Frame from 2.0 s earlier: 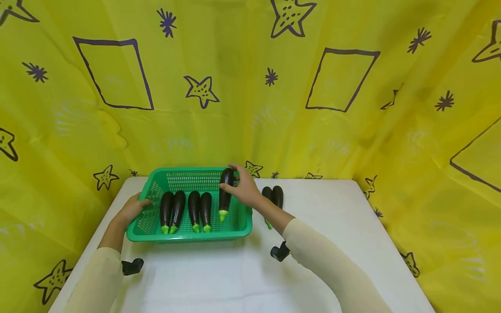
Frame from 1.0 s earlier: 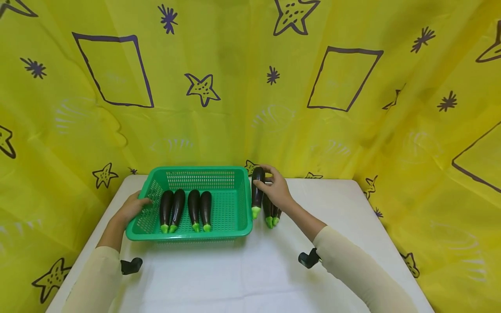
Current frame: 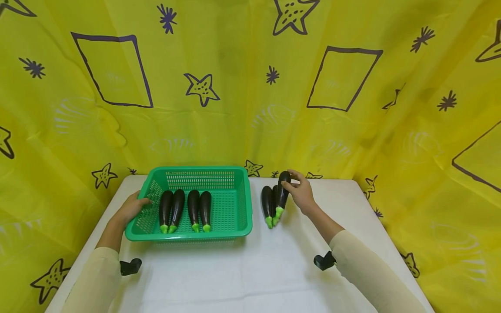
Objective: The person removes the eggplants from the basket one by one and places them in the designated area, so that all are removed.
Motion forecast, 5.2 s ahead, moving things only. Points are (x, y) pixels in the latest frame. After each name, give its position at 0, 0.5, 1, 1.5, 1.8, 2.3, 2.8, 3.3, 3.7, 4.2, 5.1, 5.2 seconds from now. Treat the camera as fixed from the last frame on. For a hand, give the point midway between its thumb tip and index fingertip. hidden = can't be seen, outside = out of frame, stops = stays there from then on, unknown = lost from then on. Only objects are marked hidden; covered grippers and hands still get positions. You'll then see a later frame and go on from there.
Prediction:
dark purple eggplant: (283, 193) (288, 196) (291, 202) (290, 205) stops
right hand: (290, 176) (295, 180) (297, 188) (297, 191) (297, 192) (297, 192) (297, 191) (299, 188) (293, 184) (278, 182) (255, 183) (253, 183)

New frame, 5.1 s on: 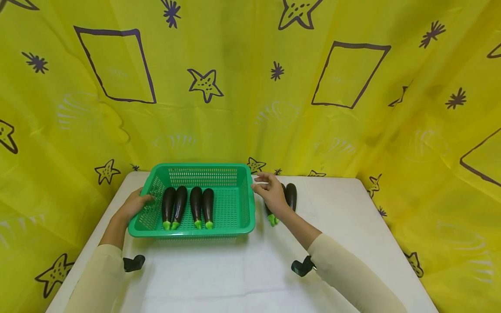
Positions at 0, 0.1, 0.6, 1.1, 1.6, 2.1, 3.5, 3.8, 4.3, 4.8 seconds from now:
right hand: (258, 180) (256, 180) (240, 179) (226, 180) (220, 181) (215, 179) (207, 193) (211, 196) stops

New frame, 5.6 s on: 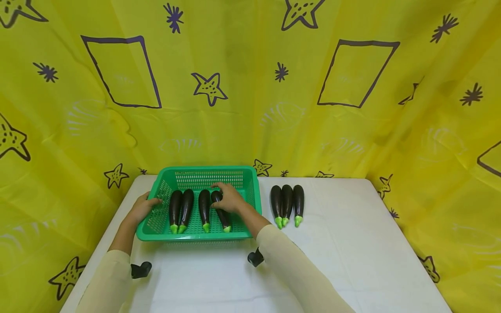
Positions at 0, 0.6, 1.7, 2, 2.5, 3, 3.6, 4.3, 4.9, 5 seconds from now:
dark purple eggplant: (222, 210) (221, 210) (218, 207) (217, 207) (220, 204) (226, 202) (236, 202) (250, 200) (266, 202) (269, 202)
right hand: (214, 197) (216, 194) (218, 190) (218, 191) (224, 186) (231, 184) (241, 183) (256, 182) (273, 184) (277, 185)

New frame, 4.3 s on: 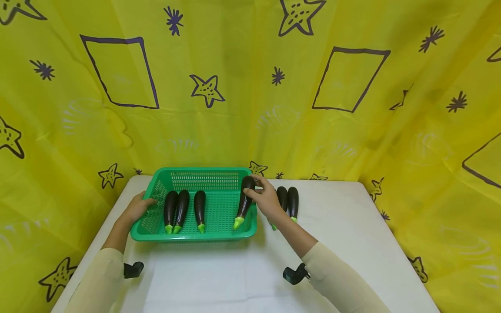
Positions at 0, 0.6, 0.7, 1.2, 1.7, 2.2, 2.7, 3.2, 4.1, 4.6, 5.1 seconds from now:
dark purple eggplant: (245, 201) (261, 202) (264, 202) (280, 202) (290, 203) (299, 203) stops
right hand: (252, 183) (268, 185) (272, 186) (288, 187) (299, 189) (309, 189) (313, 192) (312, 193) (312, 191) (315, 188) (306, 182)

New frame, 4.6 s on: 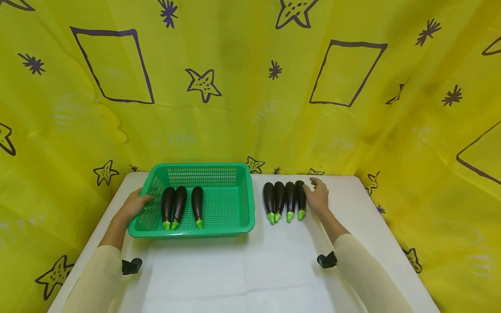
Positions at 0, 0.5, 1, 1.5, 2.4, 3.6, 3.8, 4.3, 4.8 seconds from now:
right hand: (313, 183) (303, 176) (284, 177) (266, 179) (237, 180) (219, 183) (217, 183) (213, 184) (204, 184)

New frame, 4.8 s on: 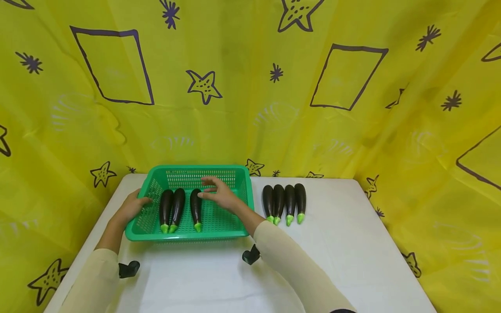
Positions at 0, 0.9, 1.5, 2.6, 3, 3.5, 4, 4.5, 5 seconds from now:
dark purple eggplant: (196, 208) (196, 210) (206, 209) (208, 209) (207, 208) (209, 207) (215, 202) (219, 198) (231, 194)
right hand: (203, 187) (199, 195) (205, 196) (209, 196) (207, 197) (210, 195) (217, 187) (222, 181) (234, 175)

